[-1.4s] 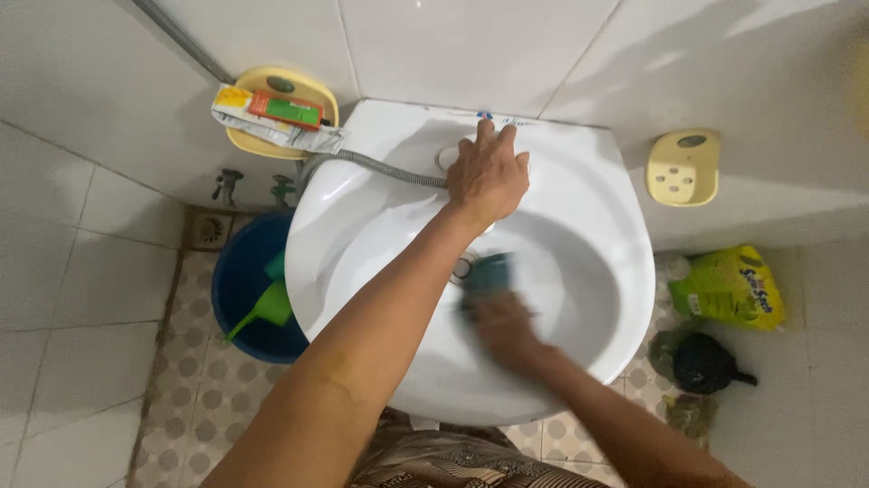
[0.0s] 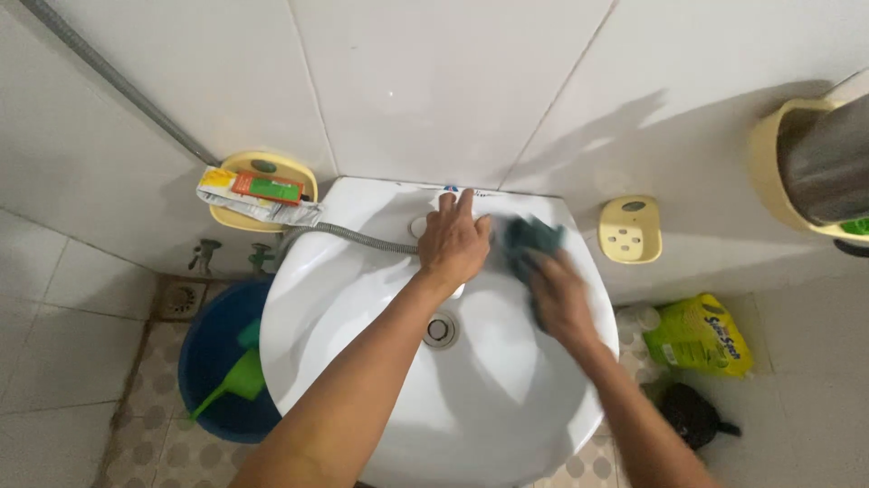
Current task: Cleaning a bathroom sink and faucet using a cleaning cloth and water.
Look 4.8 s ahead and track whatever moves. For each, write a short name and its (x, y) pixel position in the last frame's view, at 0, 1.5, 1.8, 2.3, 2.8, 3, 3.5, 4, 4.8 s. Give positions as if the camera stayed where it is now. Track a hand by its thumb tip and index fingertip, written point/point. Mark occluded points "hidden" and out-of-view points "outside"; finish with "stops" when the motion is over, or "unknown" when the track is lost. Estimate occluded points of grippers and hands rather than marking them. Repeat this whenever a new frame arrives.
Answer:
dark green cleaning cloth: (531, 248) (468, 205) (460, 185) (502, 234) (502, 226) (524, 239) (521, 211) (512, 204) (537, 231)
left hand: (488, 220)/(470, 196) (432, 179)/(439, 179) (473, 197)/(441, 190) (494, 206)/(471, 208) stops
right hand: (532, 273)/(525, 252) (457, 220)/(459, 212) (477, 177)/(471, 190) (498, 234)/(496, 234) (505, 229)/(501, 229) (523, 248)/(511, 235) (529, 230)/(516, 219) (504, 236)/(494, 213) (528, 253)/(530, 221)

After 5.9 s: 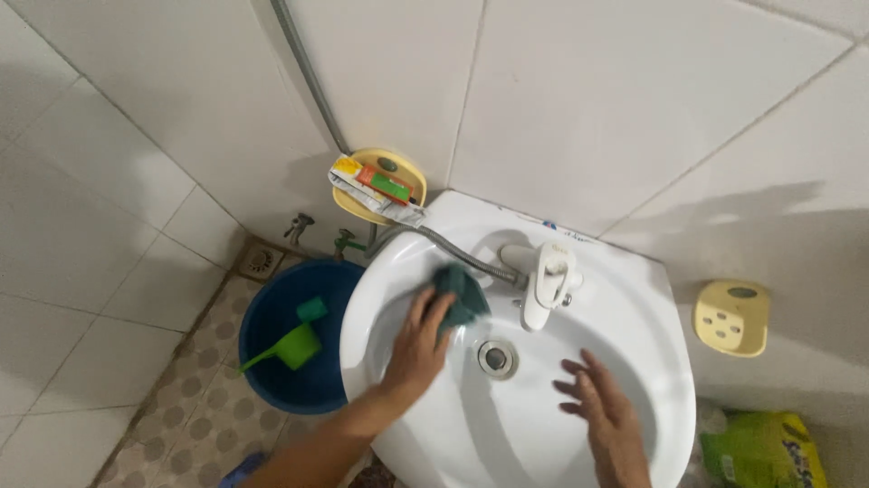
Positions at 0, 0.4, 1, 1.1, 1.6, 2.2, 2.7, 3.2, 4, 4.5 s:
dark green cleaning cloth: (458, 294) (473, 281) (507, 222) (532, 232) (545, 256) (553, 261) (557, 352) (575, 300) (596, 270) (647, 343)
left hand: (456, 336)/(454, 300) (468, 306)/(461, 268) (498, 246)/(496, 226) (514, 252)/(523, 241) (531, 262)/(539, 245) (546, 263)/(539, 238) (543, 387)/(545, 334) (513, 310)/(503, 284) (591, 271)/(568, 239) (576, 276)/(561, 251)
right hand: (573, 368)/(572, 354) (554, 319)/(575, 296) (526, 311)/(547, 285) (526, 310)/(542, 284) (527, 312)/(548, 284) (537, 334)/(560, 300) (581, 385)/(572, 347) (587, 303)/(589, 288) (592, 285)/(610, 256) (642, 353)/(632, 325)

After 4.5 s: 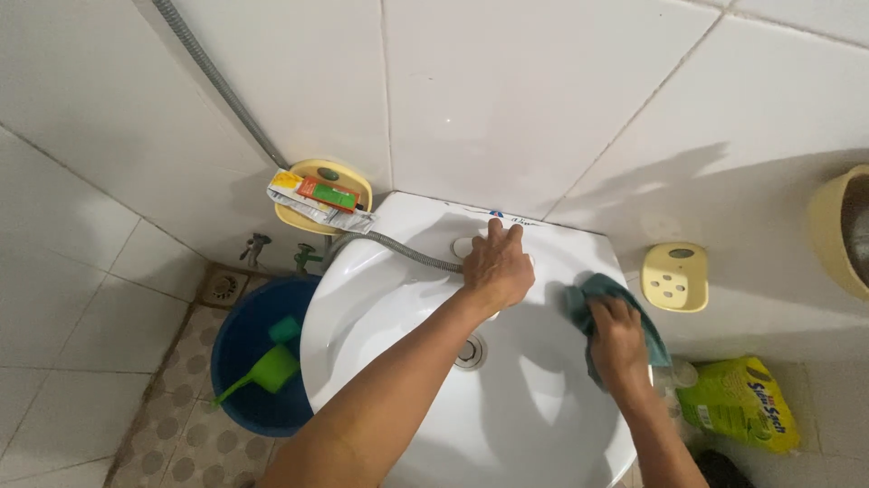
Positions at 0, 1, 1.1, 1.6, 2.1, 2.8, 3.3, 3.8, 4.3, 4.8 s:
dark green cleaning cloth: (608, 314) (601, 320) (563, 338) (463, 399) (523, 354) (503, 243) (515, 261) (520, 220) (563, 232) (615, 307)
left hand: (530, 260)/(515, 237) (529, 259)/(519, 239) (530, 257)/(522, 233) (525, 255)/(517, 231) (530, 255)/(524, 229) (472, 199)/(504, 215) (493, 194)/(504, 205) (515, 203)/(492, 206) (535, 240)/(518, 231) (539, 241)/(519, 233)
right hand: (605, 325)/(593, 299) (584, 333)/(573, 309) (547, 349)/(531, 328) (421, 441)/(403, 415) (506, 401)/(509, 357) (512, 249)/(501, 225) (507, 279)/(511, 258) (530, 215)/(522, 219) (560, 239)/(556, 231) (607, 332)/(612, 301)

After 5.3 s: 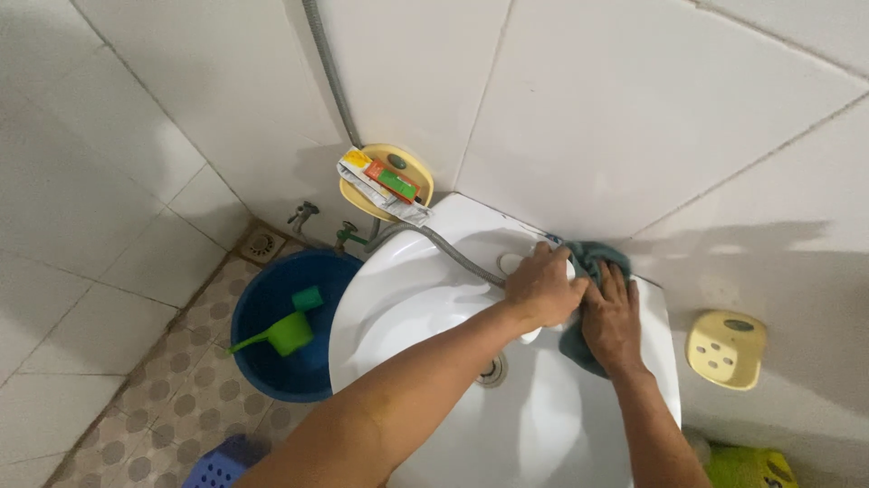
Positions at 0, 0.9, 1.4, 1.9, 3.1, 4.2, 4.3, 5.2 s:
dark green cleaning cloth: (595, 287) (452, 470) (532, 409) (542, 441) (552, 269) (501, 231) (498, 232) (471, 305)
left hand: (586, 282)/(564, 255) (580, 281)/(561, 255) (580, 285)/(562, 258) (586, 283)/(562, 258) (551, 238)/(521, 232) (448, 324)/(445, 271) (439, 307)/(437, 264) (414, 336)/(409, 301)
right hand: (589, 303)/(588, 277) (405, 445)/(396, 418) (499, 437)/(517, 394) (549, 457)/(544, 450) (557, 248)/(552, 254) (511, 228)/(509, 230) (502, 231)/(500, 226) (486, 325)/(484, 301)

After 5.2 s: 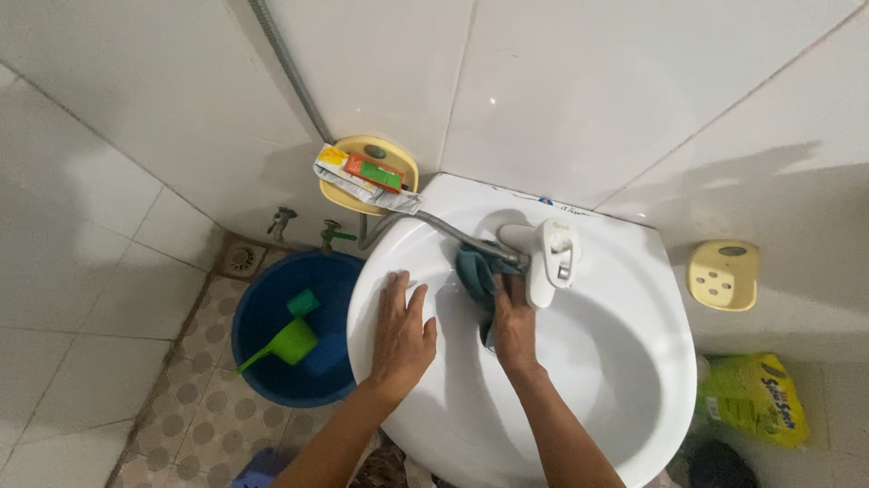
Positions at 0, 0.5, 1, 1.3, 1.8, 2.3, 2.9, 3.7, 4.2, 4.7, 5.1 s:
dark green cleaning cloth: (482, 279) (593, 294) (571, 300) (629, 293) (610, 278) (616, 270) (617, 382) (540, 333) (596, 288) (560, 252) (565, 258)
left hand: (433, 321)/(421, 287) (509, 298)/(503, 278) (580, 244)/(544, 221) (589, 251)/(554, 217) (604, 257)/(569, 218) (593, 255)/(567, 218) (587, 251)/(565, 216) (586, 250)/(565, 214) (574, 204)/(556, 197) (559, 204)/(545, 202) (578, 215)/(536, 199)
right hand: (501, 296)/(495, 273) (606, 315)/(627, 284) (585, 297)/(565, 286) (662, 282)/(646, 262) (635, 291)/(623, 272) (580, 289)/(603, 253) (624, 420)/(602, 382) (543, 368)/(541, 333) (606, 306)/(604, 277) (571, 223)/(570, 217) (571, 231)/(564, 219)

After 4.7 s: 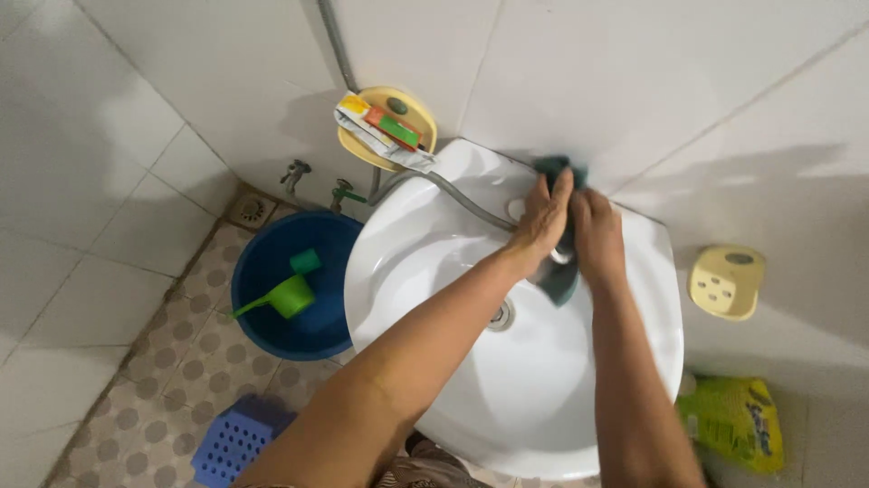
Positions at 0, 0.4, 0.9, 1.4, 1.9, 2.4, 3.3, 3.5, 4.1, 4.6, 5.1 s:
dark green cleaning cloth: (561, 224) (566, 228) (582, 235) (577, 248) (564, 272) (539, 291) (511, 308) (467, 257) (481, 234) (453, 303) (532, 311)
left hand: (567, 172)/(553, 176) (584, 185)/(545, 171) (585, 198)/(547, 173) (578, 203)/(552, 178) (578, 204)/(555, 179) (576, 206)/(553, 178) (504, 191)/(498, 176) (447, 233)/(447, 222) (455, 260)/(439, 231) (455, 279)/(444, 246) (515, 271)/(504, 239)
right hand: (576, 194)/(576, 191) (575, 200)/(570, 191) (589, 237)/(583, 229) (593, 226)/(587, 237) (570, 263)/(565, 255) (566, 270)/(550, 258) (553, 292)/(530, 283) (465, 282)/(480, 253) (483, 269)/(496, 229) (392, 331)/(397, 313) (545, 349)/(523, 313)

